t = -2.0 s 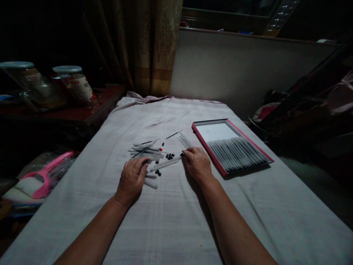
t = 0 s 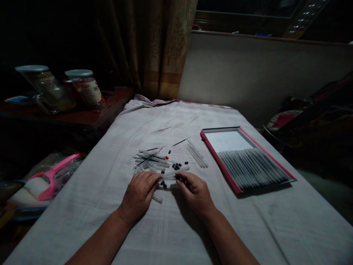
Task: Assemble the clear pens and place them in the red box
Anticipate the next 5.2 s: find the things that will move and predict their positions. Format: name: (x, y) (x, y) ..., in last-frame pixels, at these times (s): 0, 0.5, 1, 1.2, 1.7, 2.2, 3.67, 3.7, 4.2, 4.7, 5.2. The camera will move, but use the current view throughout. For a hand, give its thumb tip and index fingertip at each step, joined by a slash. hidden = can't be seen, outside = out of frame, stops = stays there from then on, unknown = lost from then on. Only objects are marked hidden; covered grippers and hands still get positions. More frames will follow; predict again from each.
clear pen barrel: (168, 177) (170, 181) (170, 181) (169, 180) (170, 181) (170, 180) (176, 175) (178, 175) (182, 173) (193, 165) (190, 167)
left hand: (156, 183)/(162, 177) (158, 185)/(164, 181) (159, 184)/(164, 180) (159, 184)/(163, 180) (159, 184)/(163, 180) (159, 183)/(163, 179) (147, 163)/(150, 159) (145, 160)/(147, 156) (146, 156)/(147, 156) (149, 174)/(151, 173) (146, 182)/(146, 180)
right hand: (179, 182)/(173, 176) (179, 180)/(180, 192) (179, 182)/(177, 188) (179, 183)/(175, 183) (180, 182)/(179, 188) (181, 183)/(177, 180) (191, 179)/(188, 183) (193, 178)/(191, 183) (198, 178)/(195, 177) (207, 172)/(205, 173) (204, 174)/(202, 174)

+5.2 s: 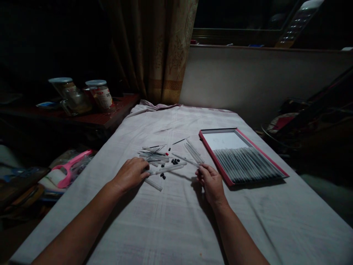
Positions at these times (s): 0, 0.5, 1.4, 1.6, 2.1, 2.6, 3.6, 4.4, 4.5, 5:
clear pen barrel: (186, 160) (176, 172) (168, 171) (169, 176) (168, 178) (213, 152) hidden hidden hidden hidden
clear pen barrel: (173, 166) (173, 166) (173, 166) (173, 166) (173, 166) (173, 166) (173, 166) (179, 163) (182, 164) (183, 163)
thin ink refill: (153, 150) (153, 150) (153, 150) (153, 150) (153, 150) (153, 150) (153, 150) (153, 150) (153, 150) (153, 142)
clear pen cap: hidden (153, 164) (151, 165) (155, 170) (157, 175) (204, 143) hidden hidden hidden hidden
left hand: (147, 173)/(148, 172) (156, 163)/(155, 165) (156, 165)/(153, 166) (159, 170)/(156, 172) (158, 175)/(158, 181) (156, 168)/(155, 160) (139, 158)/(139, 154) (143, 157)/(143, 151) (145, 155)/(146, 152) (149, 152)/(149, 152)
right hand: (197, 166)/(197, 167) (193, 173)/(190, 170) (180, 179)/(176, 177) (179, 183)/(174, 187) (180, 184)/(175, 186) (223, 161)/(220, 160) (200, 162)/(195, 157) (190, 168)/(188, 166) (193, 167)/(193, 165) (190, 164)/(189, 162)

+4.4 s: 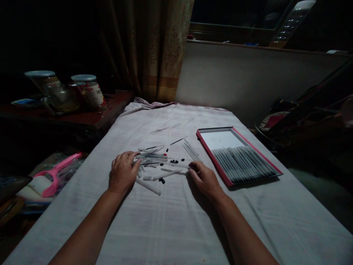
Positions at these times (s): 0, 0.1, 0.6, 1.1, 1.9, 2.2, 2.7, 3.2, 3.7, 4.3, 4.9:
clear pen barrel: (178, 165) (181, 166) (183, 166) (170, 169) (167, 173) (169, 159) (144, 156) (163, 169) (171, 175) (173, 177) (173, 177)
thin ink refill: (152, 152) (152, 152) (150, 144) (151, 161) (155, 165) hidden hidden hidden hidden hidden hidden
small black end plug: hidden hidden hidden hidden hidden hidden hidden (179, 164) (175, 173) (177, 177) (177, 177)
left hand: (139, 160)/(139, 154) (142, 158)/(142, 154) (146, 155)/(146, 154) (160, 162)/(155, 163) (161, 170)/(163, 166) (162, 171)/(165, 162) (147, 159)/(149, 159) (163, 173)/(166, 169) (167, 179)/(171, 177) (169, 181)/(172, 179) (169, 181)/(171, 179)
right hand: (190, 170)/(187, 167) (193, 169)/(192, 167) (190, 166)/(189, 164) (171, 175)/(171, 173) (167, 178)/(165, 174) (171, 171)/(165, 166) (181, 161)/(176, 157) (180, 166)/(177, 165) (177, 176)/(172, 172) (179, 177)/(176, 182) (179, 179)/(176, 178)

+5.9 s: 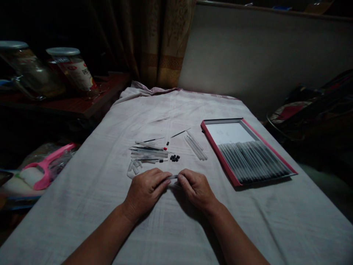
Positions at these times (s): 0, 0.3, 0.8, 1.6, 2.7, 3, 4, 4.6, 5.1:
clear pen barrel: (174, 177) (172, 177) (161, 190) (170, 162) (172, 173) (171, 171) hidden hidden hidden
clear pen cap: hidden hidden hidden (138, 156) (159, 172) (158, 170) hidden hidden hidden
left hand: (168, 180)/(171, 177) (167, 180)/(169, 176) (135, 171)/(140, 168) (141, 155)/(142, 153) (162, 172)/(163, 171) (161, 170)/(161, 168) (151, 160)/(148, 152) (123, 149)/(124, 144) (126, 149)/(127, 144)
right hand: (180, 176)/(179, 184) (178, 177)/(175, 180) (181, 179)/(182, 189) (187, 170)/(185, 167) (183, 177)/(181, 179) (182, 175)/(177, 177) (256, 162)/(254, 160) (205, 156)/(199, 152) (198, 157)/(199, 157)

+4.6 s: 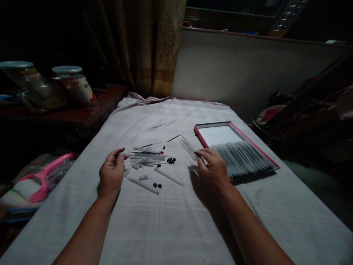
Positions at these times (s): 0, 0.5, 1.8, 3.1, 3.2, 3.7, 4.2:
clear pen barrel: (188, 150) (188, 150) (153, 156) (154, 161) (149, 159) (149, 165) (164, 168)
left hand: (124, 154)/(123, 149) (126, 154)/(127, 150) (142, 164)/(145, 158) (147, 166)/(151, 161) (143, 164)/(147, 159) (147, 167)/(151, 163) (155, 172)/(159, 167)
right hand: (199, 156)/(193, 153) (193, 158)/(194, 159) (179, 162)/(177, 164) (170, 170)/(167, 158) (166, 176)/(163, 168) (171, 172)/(167, 171) (174, 171)/(169, 169)

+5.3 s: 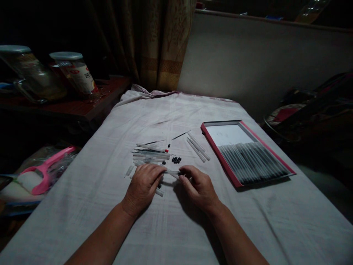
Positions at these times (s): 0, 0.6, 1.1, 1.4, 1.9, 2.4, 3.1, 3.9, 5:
clear pen barrel: (172, 172) (172, 172) (173, 175) (174, 175) (174, 176) (176, 180) (181, 179) (168, 176) (168, 181)
clear pen cap: (129, 171) (129, 171) (129, 171) (129, 171) (129, 171) (129, 171) (137, 169) (146, 166) (151, 174)
left hand: (162, 175)/(167, 171) (161, 174)/(166, 170) (165, 178)/(170, 175) (165, 178)/(170, 174) (166, 179)/(172, 175) (168, 182)/(172, 180) (133, 169)/(128, 170) (149, 166)/(147, 164) (156, 172)/(154, 171)
right hand: (182, 176)/(178, 172) (183, 176)/(179, 170) (183, 175)/(182, 182) (183, 176)/(182, 181) (183, 175)/(185, 189) (182, 183)/(178, 182) (199, 177)/(198, 177) (186, 187)/(181, 180) (181, 189)/(175, 192)

